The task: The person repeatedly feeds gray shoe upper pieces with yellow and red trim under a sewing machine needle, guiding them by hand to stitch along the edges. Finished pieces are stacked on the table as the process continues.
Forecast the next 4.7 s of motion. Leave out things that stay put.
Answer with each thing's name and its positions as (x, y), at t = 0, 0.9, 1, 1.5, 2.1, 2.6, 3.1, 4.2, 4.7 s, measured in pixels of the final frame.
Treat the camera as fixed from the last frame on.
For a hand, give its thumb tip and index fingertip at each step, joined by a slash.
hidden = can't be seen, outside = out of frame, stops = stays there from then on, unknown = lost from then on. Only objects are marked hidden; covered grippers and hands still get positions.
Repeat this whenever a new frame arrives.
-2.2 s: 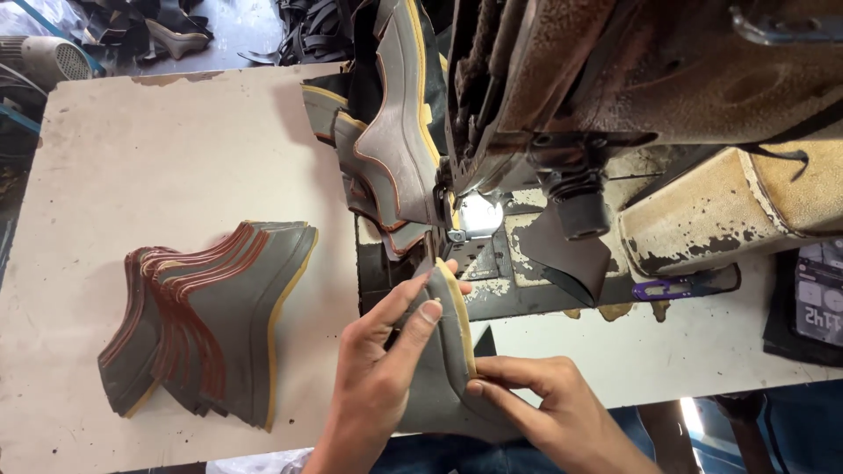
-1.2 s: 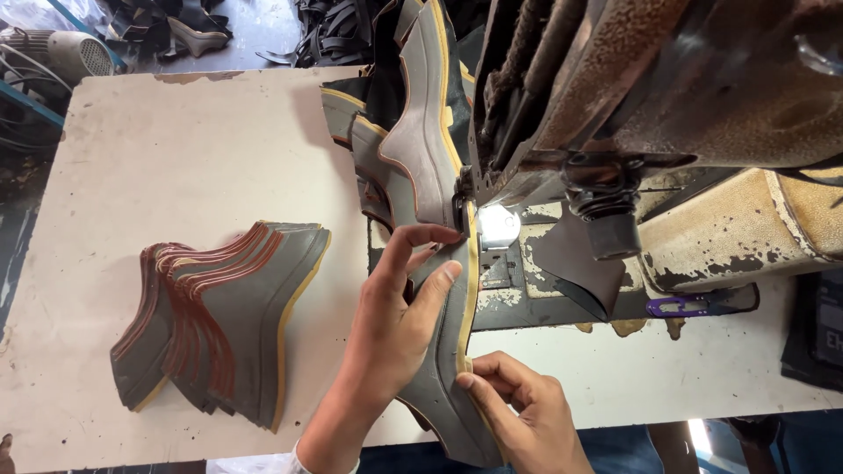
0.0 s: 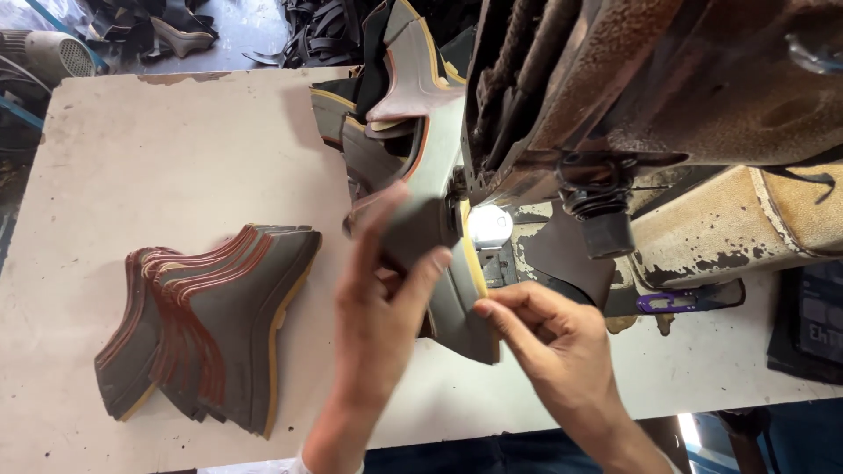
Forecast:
gray shoe upper with yellow and red trim: (427, 230) (411, 186) stops
gray shoe upper with yellow and red trim: (250, 313) (250, 313) (250, 313) (266, 300) (350, 368) (363, 333) (427, 371) (432, 339) (432, 274)
stack of gray shoe uppers: (221, 323) (221, 323) (221, 323) (224, 300) (374, 382) (322, 342) stops
dark brown leather piece: (566, 261) (558, 262) (557, 262) (594, 268) (479, 333) (417, 302) hidden hidden hidden
left hand: (442, 255)/(391, 187) (437, 227)/(427, 204) (426, 238)/(411, 205) (271, 300)/(252, 297) (321, 319)/(329, 308) (318, 317)/(331, 311) (396, 310)/(420, 280) (431, 258)/(429, 229) (443, 286)/(431, 223)
right hand: (490, 309)/(482, 304) (574, 258)/(589, 255) (573, 266)/(598, 264) (633, 251)/(634, 236) (515, 345)/(506, 340) (420, 345)/(411, 359) (481, 381)/(470, 369) (465, 374)/(459, 371) (485, 308)/(477, 303)

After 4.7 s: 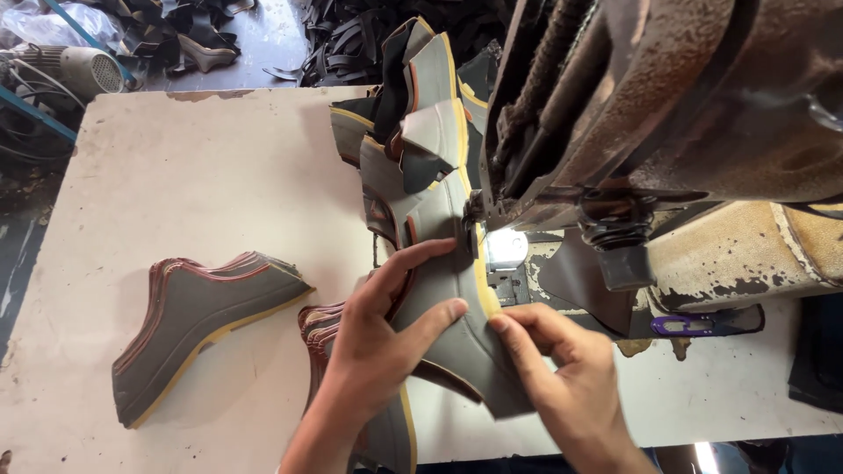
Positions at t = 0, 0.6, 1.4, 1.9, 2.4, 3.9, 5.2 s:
gray shoe upper with yellow and red trim: (452, 296) (441, 231) (393, 155) (434, 166) stops
gray shoe upper with yellow and red trim: (379, 415) (379, 415) (379, 415) (380, 367) (354, 398) (457, 360) (444, 245)
stack of gray shoe uppers: (340, 366) (340, 366) (340, 366) (353, 357) (384, 320) stops
dark brown leather piece: (586, 283) (586, 283) (570, 278) (562, 311) (426, 349) hidden hidden
left hand: (462, 309)/(452, 245) (457, 291)/(436, 239) (452, 241)/(434, 218) (373, 336)/(354, 325) (368, 398)/(369, 355) (474, 290)/(465, 257) (453, 257)/(404, 193)
right hand: (502, 331)/(493, 325) (494, 326)/(482, 319) (587, 275)/(612, 280) (596, 320)/(591, 310) (461, 371)/(459, 365) (480, 399)/(472, 395) (503, 323)/(496, 312)

